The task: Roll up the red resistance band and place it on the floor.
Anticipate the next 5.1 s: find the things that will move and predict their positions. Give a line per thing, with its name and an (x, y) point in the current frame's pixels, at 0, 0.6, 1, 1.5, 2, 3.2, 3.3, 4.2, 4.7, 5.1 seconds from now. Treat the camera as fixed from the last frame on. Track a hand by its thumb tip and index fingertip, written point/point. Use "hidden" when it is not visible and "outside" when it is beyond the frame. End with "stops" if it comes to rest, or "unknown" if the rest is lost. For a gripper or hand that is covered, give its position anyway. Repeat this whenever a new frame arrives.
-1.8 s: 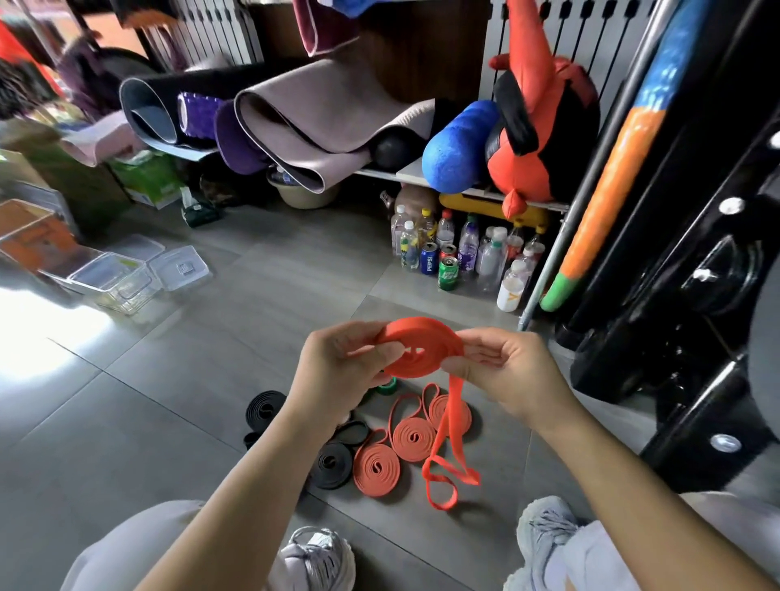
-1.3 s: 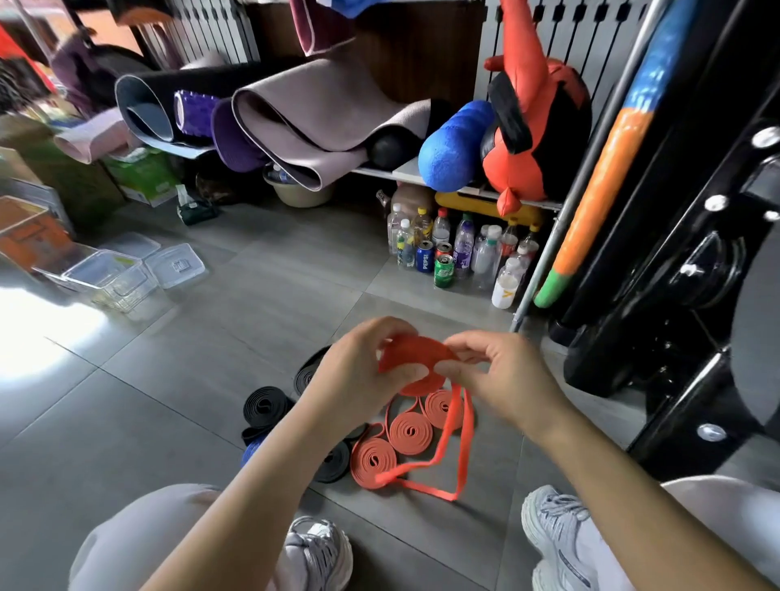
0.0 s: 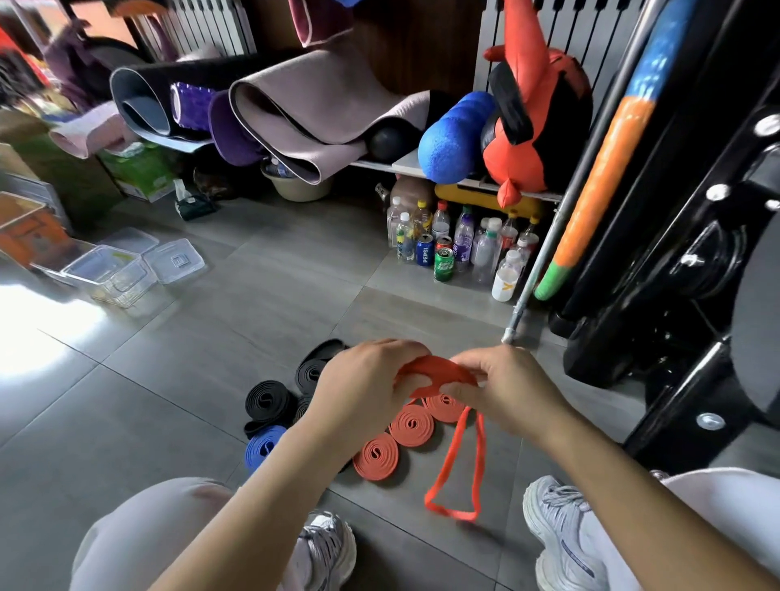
bright red resistance band: (433, 375) (433, 340) (436, 381) (438, 346) (438, 391) (443, 366) (441, 355) (451, 390) (465, 400) (430, 342)
left hand: (436, 366)/(436, 344) (419, 341)/(419, 323) (433, 367)/(437, 350) (414, 341)/(419, 324) (431, 380)/(439, 361) (422, 344)/(447, 314) (418, 335)/(436, 303) (452, 387)/(453, 351) (455, 394)/(482, 361) (417, 333)/(438, 298)
right hand: (440, 387)/(436, 378) (457, 369)/(452, 343) (443, 395)/(436, 379) (462, 370)/(462, 352) (451, 398)/(447, 386) (476, 380)/(468, 351) (478, 373)/(471, 347) (470, 394)/(465, 374) (467, 398)/(460, 376) (476, 384)/(477, 364)

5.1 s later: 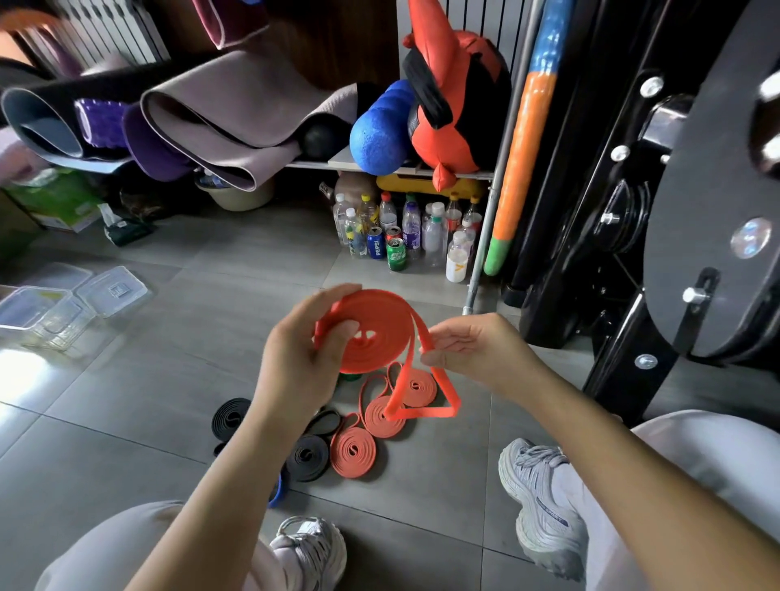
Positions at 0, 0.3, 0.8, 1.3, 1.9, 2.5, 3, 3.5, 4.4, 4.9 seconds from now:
bright red resistance band: (367, 331) (375, 329) (404, 367) (356, 335) (346, 339) (350, 350) (347, 350) (388, 361) (403, 394) (401, 364)
left hand: (351, 325)/(365, 287) (354, 321)/(356, 283) (398, 377)/(415, 319) (343, 325)/(351, 280) (327, 326)/(332, 280) (336, 339)/(346, 294) (333, 340)/(343, 295) (378, 354)/(388, 308) (390, 371)/(402, 355) (364, 349)/(371, 332)
right hand: (420, 364)/(416, 345) (415, 353)/(409, 329) (411, 375)/(409, 368) (429, 387)/(426, 376) (425, 393)/(425, 383) (498, 340)/(483, 317) (441, 385)/(453, 353) (421, 368)/(417, 348) (414, 384)/(409, 369) (430, 360)/(426, 338)

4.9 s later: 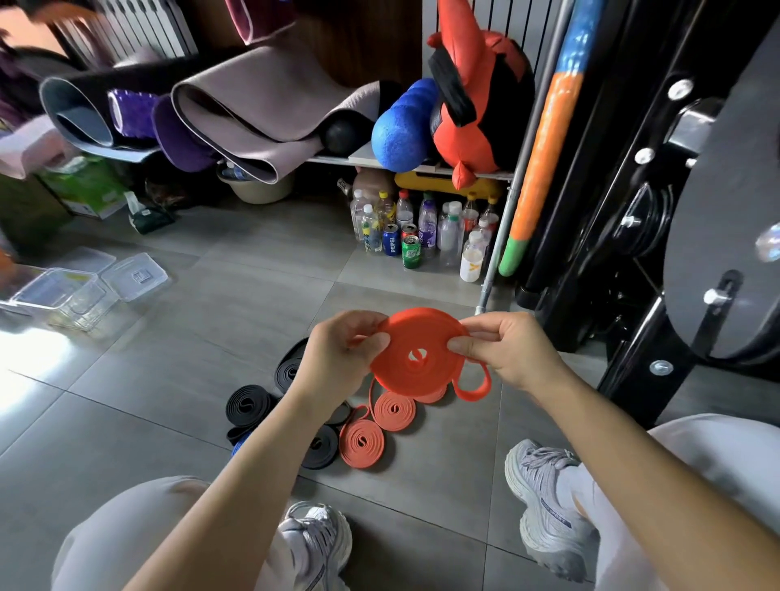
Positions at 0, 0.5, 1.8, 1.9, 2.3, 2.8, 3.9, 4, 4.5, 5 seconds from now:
bright red resistance band: (418, 352) (415, 376) (342, 328) (353, 354) (358, 429) (358, 441) (394, 411) (394, 411) (396, 405) (401, 380)
coiled red resistance band: (362, 442) (362, 442) (362, 442) (362, 442) (362, 442) (362, 442) (393, 407) (391, 406) (400, 401) (410, 382)
coiled red resistance band: (394, 411) (394, 411) (394, 411) (394, 411) (394, 411) (394, 411) hidden hidden (392, 387) (402, 364)
left hand: (382, 336)/(390, 320) (401, 360)/(411, 330) (330, 319)/(325, 310) (339, 347)/(335, 343) (339, 450)/(337, 451) (357, 433)/(358, 447) (385, 412)/(370, 416) (390, 400)/(381, 421) (388, 398)/(378, 399) (397, 367)/(392, 363)
right hand: (447, 350)/(443, 329) (434, 360)/(445, 334) (340, 328)/(355, 299) (351, 354)/(363, 329) (358, 425)/(366, 407) (361, 440)/(359, 418) (385, 408)/(385, 393) (385, 408)/(386, 388) (395, 406)/(397, 385) (398, 388)/(397, 367)

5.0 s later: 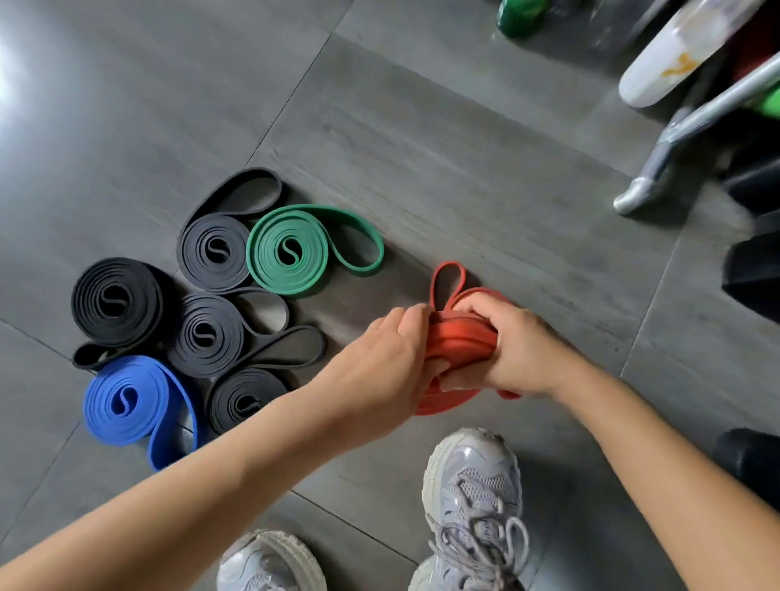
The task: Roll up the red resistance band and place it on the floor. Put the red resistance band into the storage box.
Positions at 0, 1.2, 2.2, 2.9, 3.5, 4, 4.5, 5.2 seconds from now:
bright red resistance band: (451, 369) (425, 312) hidden hidden hidden hidden hidden outside
coiled red resistance band: (458, 333) (440, 291) hidden hidden hidden hidden hidden hidden
coiled red resistance band: (458, 318) (430, 269) hidden hidden hidden hidden hidden hidden
coiled red resistance band: (483, 302) (430, 260) hidden hidden hidden hidden hidden hidden
left hand: (452, 351)/(434, 311) (440, 323)/(399, 275) unknown
right hand: (438, 391)/(443, 320) (413, 320)/(438, 280) unknown

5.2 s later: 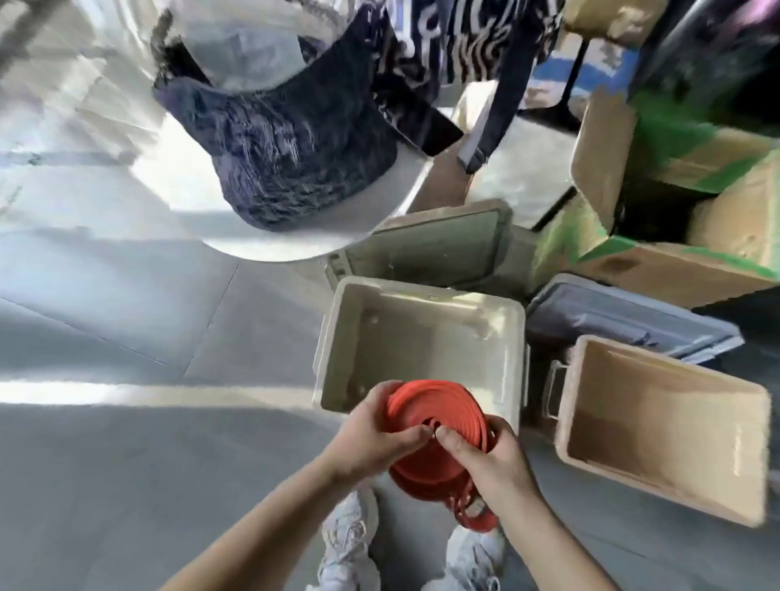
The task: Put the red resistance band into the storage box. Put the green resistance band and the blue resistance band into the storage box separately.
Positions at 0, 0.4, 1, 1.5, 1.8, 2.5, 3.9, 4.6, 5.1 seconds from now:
bright red resistance band: (433, 428) (407, 348) (394, 344) (404, 347) stops
left hand: (437, 432)/(415, 386) (405, 353)/(388, 346) (395, 340)/(383, 337) (427, 409)/(420, 357) outside unknown
right hand: (433, 429)/(457, 418) (408, 346)/(427, 354) (411, 349)/(434, 329) (573, 480)/(588, 444) outside unknown

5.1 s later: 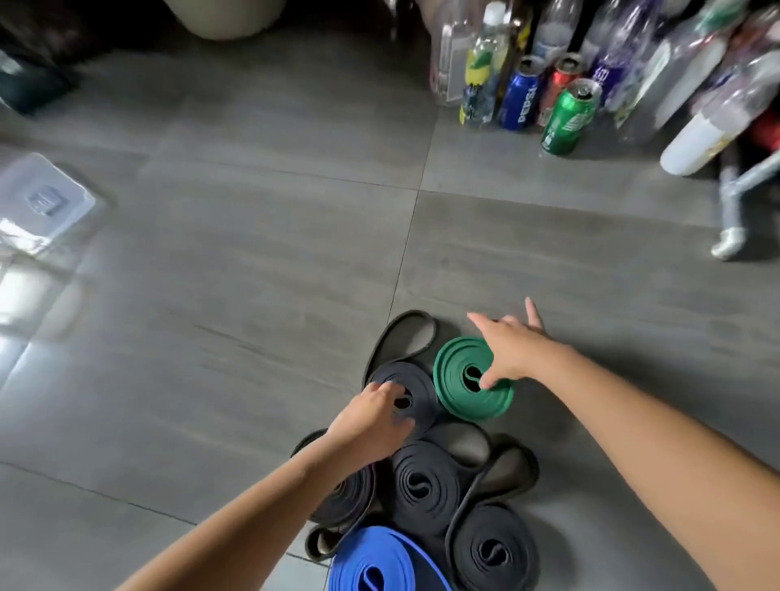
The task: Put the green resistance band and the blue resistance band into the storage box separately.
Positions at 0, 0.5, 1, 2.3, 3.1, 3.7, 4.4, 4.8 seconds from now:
green resistance band: (472, 378) (482, 401) (473, 444) outside hidden outside outside outside
blue resistance band: (372, 569) (372, 569) (372, 569) hidden hidden outside outside outside
left hand: (411, 414)/(402, 383) (456, 420)/(466, 406) outside unknown
right hand: (477, 384)/(472, 313) (473, 399)/(489, 363) (471, 452)/(470, 410) unknown

